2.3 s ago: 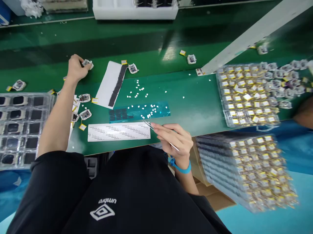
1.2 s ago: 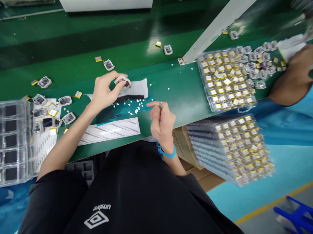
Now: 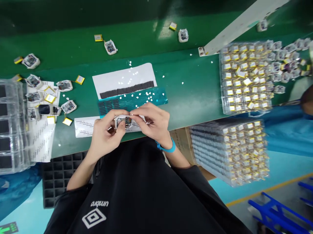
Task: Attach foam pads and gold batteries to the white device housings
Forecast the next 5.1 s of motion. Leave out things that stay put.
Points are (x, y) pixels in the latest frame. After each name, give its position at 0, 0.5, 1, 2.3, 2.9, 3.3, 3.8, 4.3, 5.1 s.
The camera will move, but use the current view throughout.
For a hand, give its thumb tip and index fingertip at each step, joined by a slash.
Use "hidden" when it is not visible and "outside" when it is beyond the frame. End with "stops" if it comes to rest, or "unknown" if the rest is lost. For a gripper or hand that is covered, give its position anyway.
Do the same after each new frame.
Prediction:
metal tweezers: hidden (144, 125) (144, 128) (139, 126) (138, 128) (134, 134) (151, 123) (165, 123) (165, 114)
white device housing with gold battery: (123, 122) (125, 127) (125, 126) (124, 123) (124, 124) (125, 126) (129, 130) (136, 125) (136, 123)
left hand: (126, 121)/(131, 116) (127, 124)/(132, 123) (126, 123)/(132, 121) (125, 122)/(130, 119) (125, 122)/(125, 120) (126, 122)/(120, 124) (133, 129)/(129, 126) (138, 125)/(141, 122) (137, 122)/(141, 119)
right hand: (134, 114)/(130, 115) (134, 121)/(128, 119) (147, 115)/(134, 111) (141, 112)/(132, 110) (142, 117)/(128, 116) (135, 122)/(123, 116) (134, 125)/(133, 127) (166, 115)/(154, 123) (161, 109)/(154, 114)

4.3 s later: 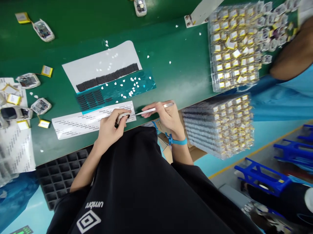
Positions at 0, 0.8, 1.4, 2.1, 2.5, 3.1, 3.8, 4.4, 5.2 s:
metal tweezers: (154, 109) (153, 100) (158, 100) (151, 107) (146, 105) (126, 96) (124, 104) (119, 125) (119, 123)
white device housing with gold battery: (123, 117) (124, 111) (124, 109) (112, 113) (105, 109) (96, 107) (59, 96) (76, 103) (77, 99)
left hand: (126, 116)/(129, 112) (125, 113)/(128, 109) (129, 115)/(129, 106) (129, 126)/(131, 109) (123, 115)/(126, 106) (108, 110)/(112, 106) (75, 100)/(77, 102) (89, 102)/(85, 109) (91, 98)/(87, 101)
right hand: (153, 100)/(143, 112) (147, 95)/(142, 102) (156, 94)/(144, 102) (148, 101)/(136, 109) (140, 101)/(131, 108) (120, 97)/(113, 98) (119, 104)/(105, 103) (109, 121)/(105, 121) (110, 121)/(104, 118)

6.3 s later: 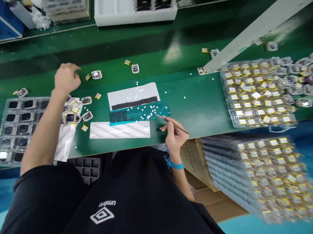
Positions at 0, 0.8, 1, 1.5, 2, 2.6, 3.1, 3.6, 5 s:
metal tweezers: (172, 124) (138, 130) (132, 138) (141, 130) (143, 129) (144, 134) (143, 144) (141, 135) (173, 125)
white device housing with gold battery: (73, 72) (116, 125) (114, 127) (115, 129) (122, 131) (129, 134) (128, 133) (128, 131) (137, 133)
left hand: (87, 74)/(81, 71) (125, 123)/(125, 116) (121, 126)/(124, 119) (126, 127)/(125, 126) (133, 132)/(134, 129) (137, 134)/(139, 131) (136, 133)/(138, 129) (136, 134)/(134, 128) (142, 133)/(144, 133)
right hand: (169, 122)/(163, 119) (129, 124)/(125, 118) (126, 126)/(122, 124) (134, 126)/(128, 127) (137, 126)/(132, 127) (146, 128)/(138, 126) (144, 130)/(136, 129) (144, 126)/(135, 125) (167, 120)/(156, 130)

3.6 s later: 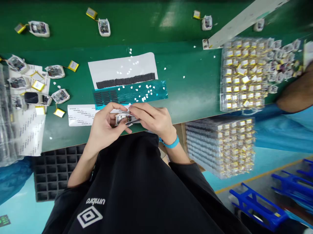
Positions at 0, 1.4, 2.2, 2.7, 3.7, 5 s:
metal tweezers: (137, 121) (173, 109) (164, 108) (163, 109) (168, 109) (155, 110)
white device housing with gold battery: (124, 119) (132, 120) (133, 118) (136, 118) (133, 121) (112, 106)
left hand: (132, 120)/(128, 113) (137, 119)/(139, 118) (138, 116)/(140, 111) (141, 123)/(145, 112) (134, 120)/(137, 114) (113, 104)/(112, 106)
right hand: (140, 110)/(129, 109) (169, 103)/(153, 115) (160, 103)/(149, 111) (160, 105)/(153, 112) (161, 104)/(152, 106) (147, 108)/(144, 102)

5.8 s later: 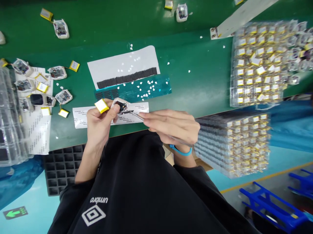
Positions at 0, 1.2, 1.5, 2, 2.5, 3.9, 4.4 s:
metal tweezers: (157, 128) (137, 140) (136, 139) (135, 126) (165, 123) (165, 127) (162, 109)
white device housing with gold battery: (120, 106) (108, 107) (107, 107) (111, 107) (109, 97) outside outside
white device housing with gold battery: (61, 29) (61, 29) (61, 29) (61, 29) (61, 29) (75, 38) (96, 76)
left hand: (122, 106)/(117, 109) (114, 105)/(108, 109) (114, 107)/(107, 114) (120, 108)/(112, 116) (115, 95)/(107, 89) (77, 51)/(67, 26) (99, 67)/(99, 62)
right hand: (147, 126)/(138, 129) (130, 135)/(124, 129) (129, 135)/(123, 130) (135, 129)/(128, 127) (151, 118)/(144, 116) (153, 120)/(145, 119) (149, 106)/(139, 100)

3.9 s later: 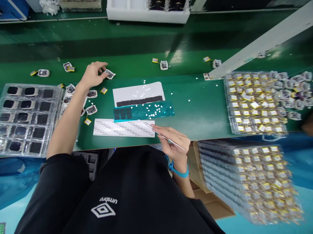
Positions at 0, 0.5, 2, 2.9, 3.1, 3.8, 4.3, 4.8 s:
metal tweezers: (167, 138) (165, 123) (161, 129) (154, 134) (152, 136) (177, 130) (173, 127) (177, 123)
white device housing with gold battery: (110, 74) (123, 99) (141, 127) (147, 127) (148, 128) (150, 131) (153, 128) (152, 127)
left hand: (109, 81)/(107, 68) (127, 94)/(126, 91) (147, 127)/(147, 126) (148, 128)/(147, 125) (148, 127)/(144, 127) (151, 132)/(150, 132) (151, 129)/(153, 128) (150, 128)/(152, 127)
right hand: (158, 133)/(152, 130) (156, 121)/(149, 116) (150, 123)/(147, 123) (158, 127)/(148, 125) (156, 128)/(147, 123) (176, 120)/(160, 127) (169, 122)/(161, 127) (179, 117)/(168, 124)

